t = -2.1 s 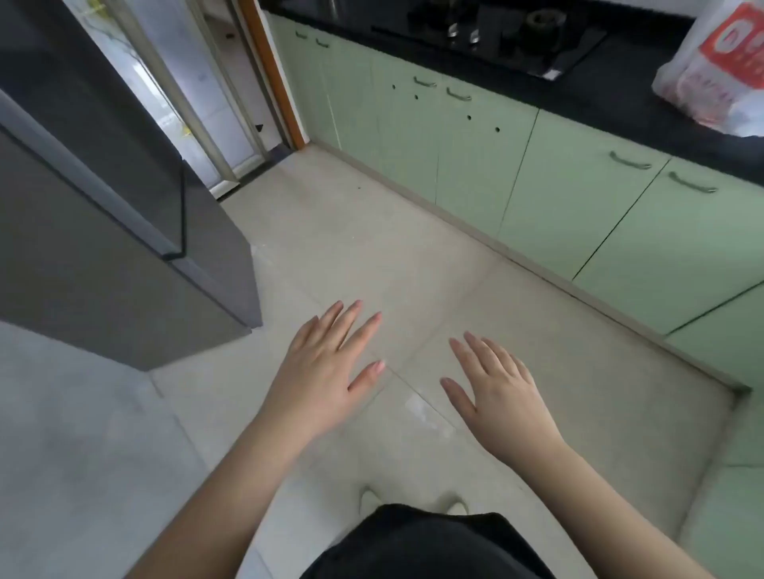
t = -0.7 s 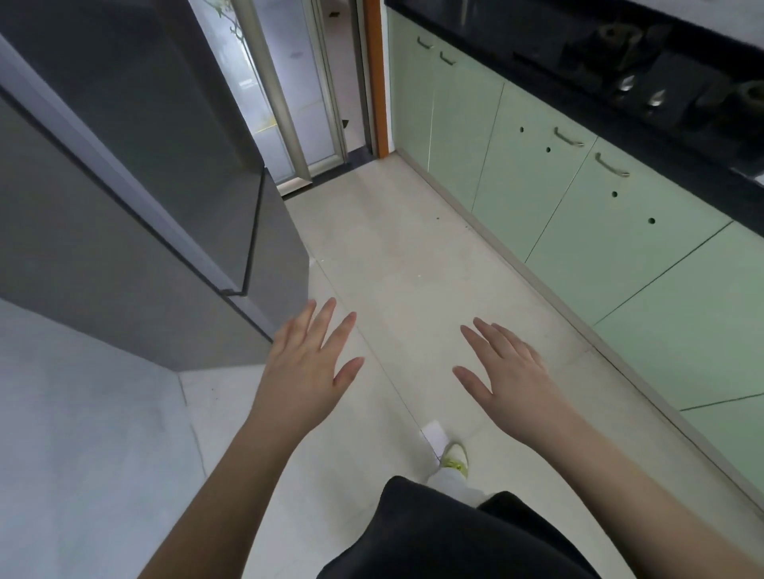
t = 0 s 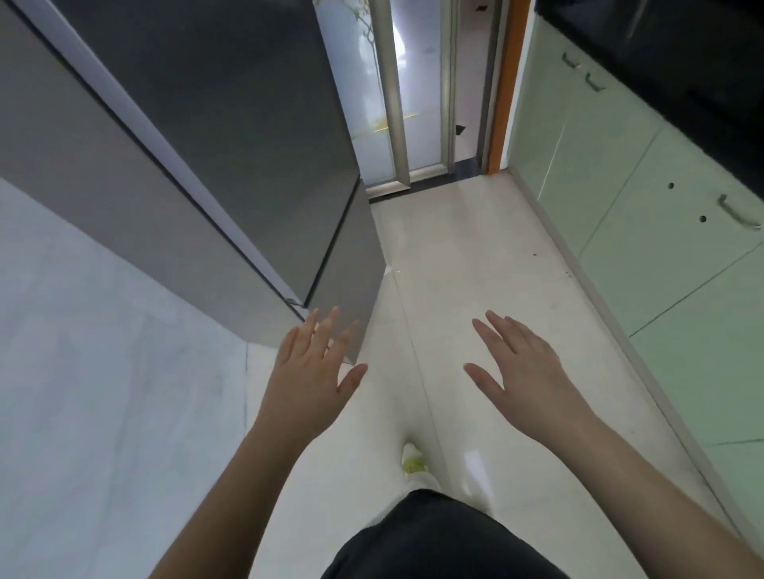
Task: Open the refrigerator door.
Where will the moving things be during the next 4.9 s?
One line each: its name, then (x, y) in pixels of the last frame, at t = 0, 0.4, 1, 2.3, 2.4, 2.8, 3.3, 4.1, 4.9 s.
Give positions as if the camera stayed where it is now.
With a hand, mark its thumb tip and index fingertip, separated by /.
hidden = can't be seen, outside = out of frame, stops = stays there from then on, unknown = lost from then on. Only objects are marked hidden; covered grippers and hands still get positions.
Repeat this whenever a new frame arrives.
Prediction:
gray upper refrigerator door: (227, 125) (227, 125) (227, 125) (183, 23) (185, 21) outside (290, 23) outside outside
left hand: (362, 361)/(350, 327) (321, 294)/(308, 270) (244, 238)/(225, 224) (227, 202)/(222, 213) (225, 202)/(222, 212) (271, 201)/(266, 214) (359, 203)/(339, 203) (418, 186)/(396, 155) (447, 131)/(442, 100)
right hand: (471, 363)/(478, 326) (387, 284)/(393, 262) (271, 212)/(262, 190) (183, 166)/(178, 168) (178, 163)/(166, 162) (232, 139)/(234, 164) (353, 164)/(336, 160) (445, 150)/(428, 117) (473, 106)/(465, 78)

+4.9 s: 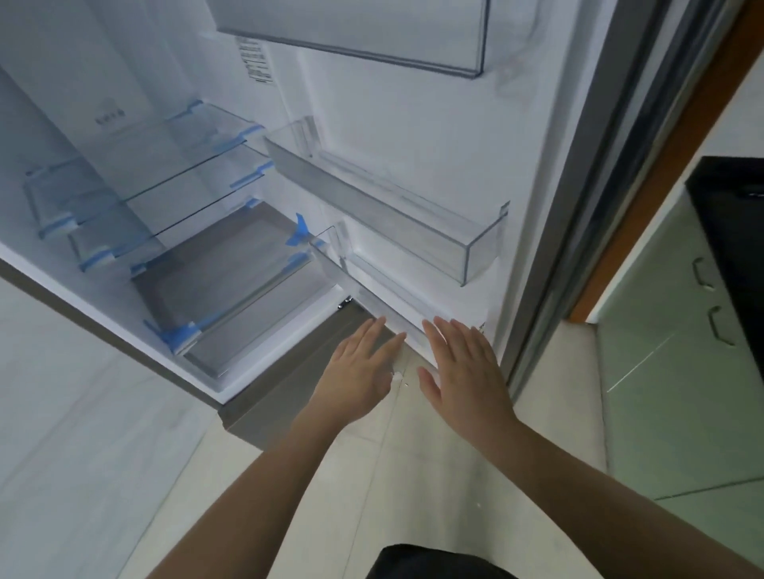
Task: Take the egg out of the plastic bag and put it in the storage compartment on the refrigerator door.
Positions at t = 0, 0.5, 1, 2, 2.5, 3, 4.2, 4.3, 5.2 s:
gray upper refrigerator door: (418, 155) (443, 129) (432, 112) (413, 133) (413, 133) (413, 133) hidden hidden hidden
left hand: (390, 370)/(401, 328) (378, 305)/(393, 263) (383, 293)/(398, 256) (430, 326)/(454, 295) (461, 571)/(530, 536) outside unknown
right hand: (424, 367)/(432, 324) (437, 340)/(459, 298) (457, 303)/(483, 263) (448, 373)/(488, 362) outside unknown

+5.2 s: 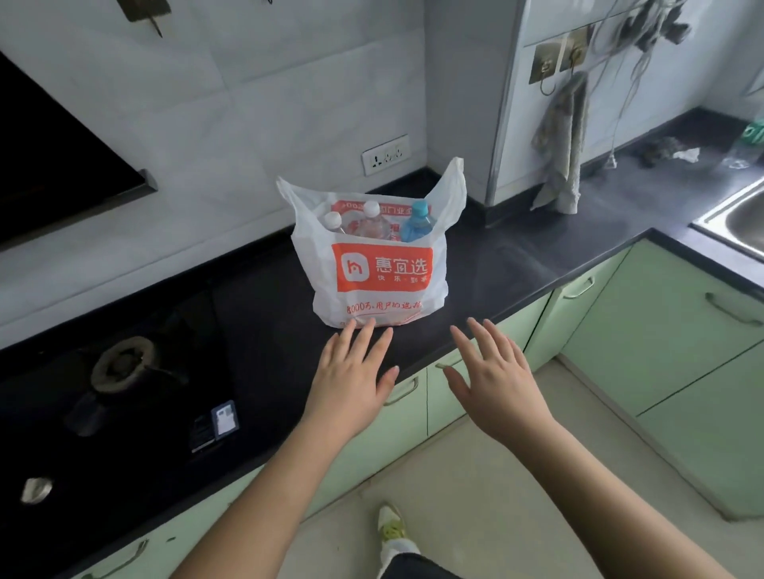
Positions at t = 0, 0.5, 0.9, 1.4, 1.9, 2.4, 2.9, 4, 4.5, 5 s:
white and red plastic bag: (376, 265) (376, 265) (376, 265) (381, 269) (386, 275) (392, 281) (394, 291) (388, 293) (392, 304) (390, 304)
left hand: (394, 365)/(384, 333) (358, 259)/(353, 228) (368, 230)/(365, 202) (358, 212)/(351, 194) (353, 234)/(328, 202) (353, 264)/(328, 228) (366, 285)/(347, 259) (374, 299)/(369, 272) (359, 314)/(363, 300) (357, 325)/(362, 319)
right hand: (444, 365)/(455, 324) (397, 272)/(410, 244) (388, 231)/(391, 208) (393, 215)/(395, 191) (408, 232)/(417, 192) (424, 216)/(424, 208) (424, 238)/(424, 228) (390, 298)/(390, 271) (397, 312)/(390, 303) (400, 320)/(391, 318)

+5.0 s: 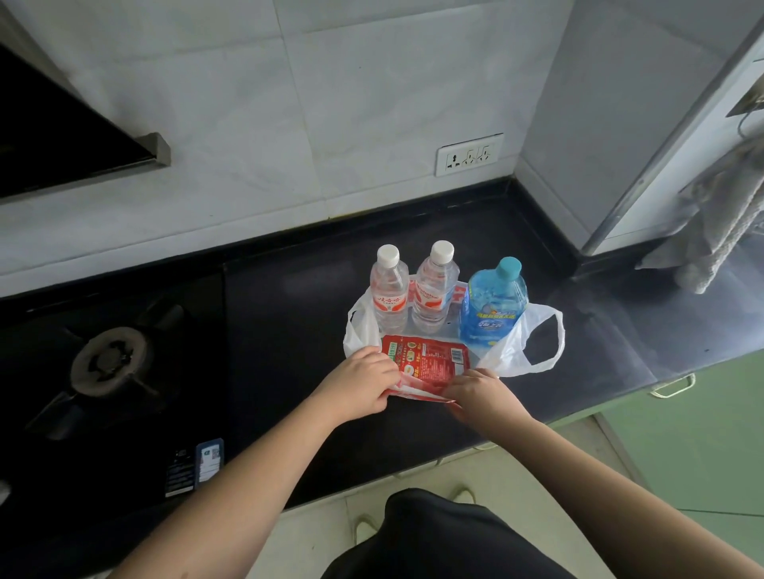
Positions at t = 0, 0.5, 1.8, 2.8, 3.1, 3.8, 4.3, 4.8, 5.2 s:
light brown egg: hidden hidden (395, 378) (402, 372) (402, 374) (377, 388) (315, 399) (251, 436) (237, 501)
light brown egg: hidden hidden (435, 383) (430, 379) (430, 380) (439, 389) (394, 391) (319, 422) (308, 438)
left hand: (388, 393)/(395, 384) (379, 407)/(392, 390) (382, 388)/(379, 375) (392, 379)/(402, 359) (395, 380)/(401, 366) (390, 398)/(382, 369) (323, 398)/(324, 381) (243, 432)/(264, 406) (224, 500)/(238, 463)
right hand: (444, 401)/(431, 391) (437, 406)/(423, 387) (440, 423)/(452, 390) (431, 387)/(428, 369) (436, 387)/(429, 371) (425, 401)/(433, 375) (384, 397)/(392, 375) (317, 430)/(314, 408) (308, 437)/(291, 418)

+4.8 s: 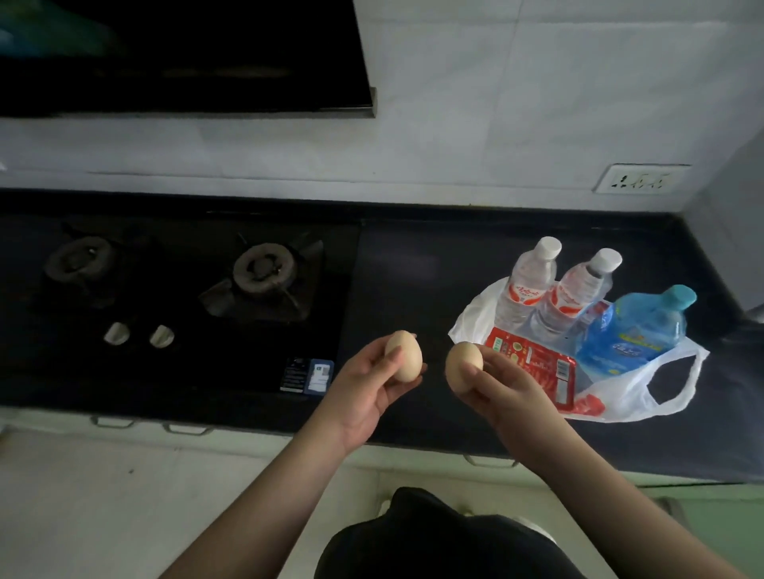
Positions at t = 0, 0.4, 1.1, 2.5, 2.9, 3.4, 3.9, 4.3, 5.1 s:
light brown egg: (403, 356) (387, 400) outside hidden hidden hidden hidden hidden hidden
light brown egg: (463, 367) (457, 373) outside hidden hidden hidden hidden hidden hidden
left hand: (401, 349)/(413, 337) (381, 394)/(387, 374) outside unknown
right hand: (466, 370)/(460, 353) (467, 370)/(444, 352) outside unknown

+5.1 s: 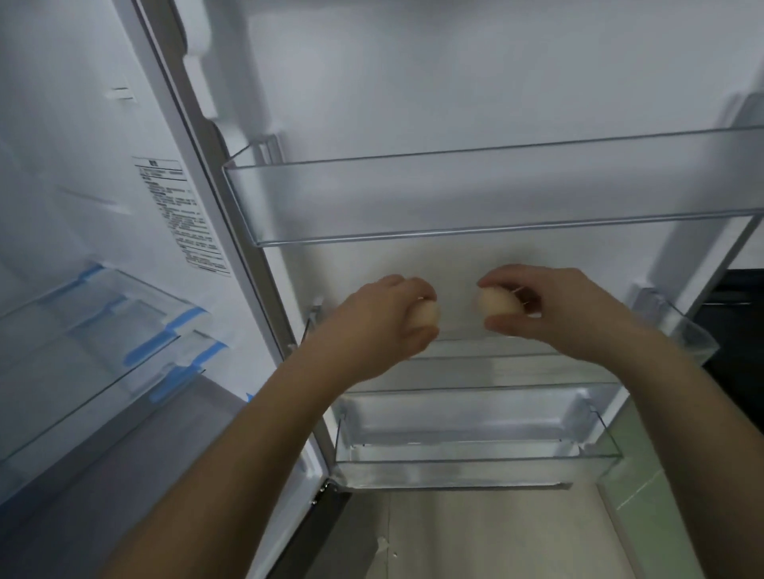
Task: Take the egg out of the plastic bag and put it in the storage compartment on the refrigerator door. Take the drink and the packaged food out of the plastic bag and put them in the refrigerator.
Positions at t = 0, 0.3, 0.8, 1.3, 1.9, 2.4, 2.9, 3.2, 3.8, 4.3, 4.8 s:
light brown egg: (423, 315) (429, 334) (433, 339) (437, 335) (437, 335) (437, 335) (437, 335) (437, 335) (437, 335) hidden hidden
light brown egg: (500, 306) (482, 335) (482, 336) (486, 336) (486, 336) (486, 336) (486, 336) (486, 336) (486, 336) hidden hidden
left hand: (436, 328)/(435, 297) (439, 349)/(442, 319) (444, 353)/(448, 323) (435, 325)/(425, 308) (429, 452)/(400, 390) (345, 550)/(320, 460) outside outside unknown
right hand: (484, 328)/(476, 289) (477, 352)/(459, 318) (472, 352)/(461, 319) (485, 335)/(477, 304) (469, 424)/(453, 370) (391, 564)/(389, 492) outside outside unknown

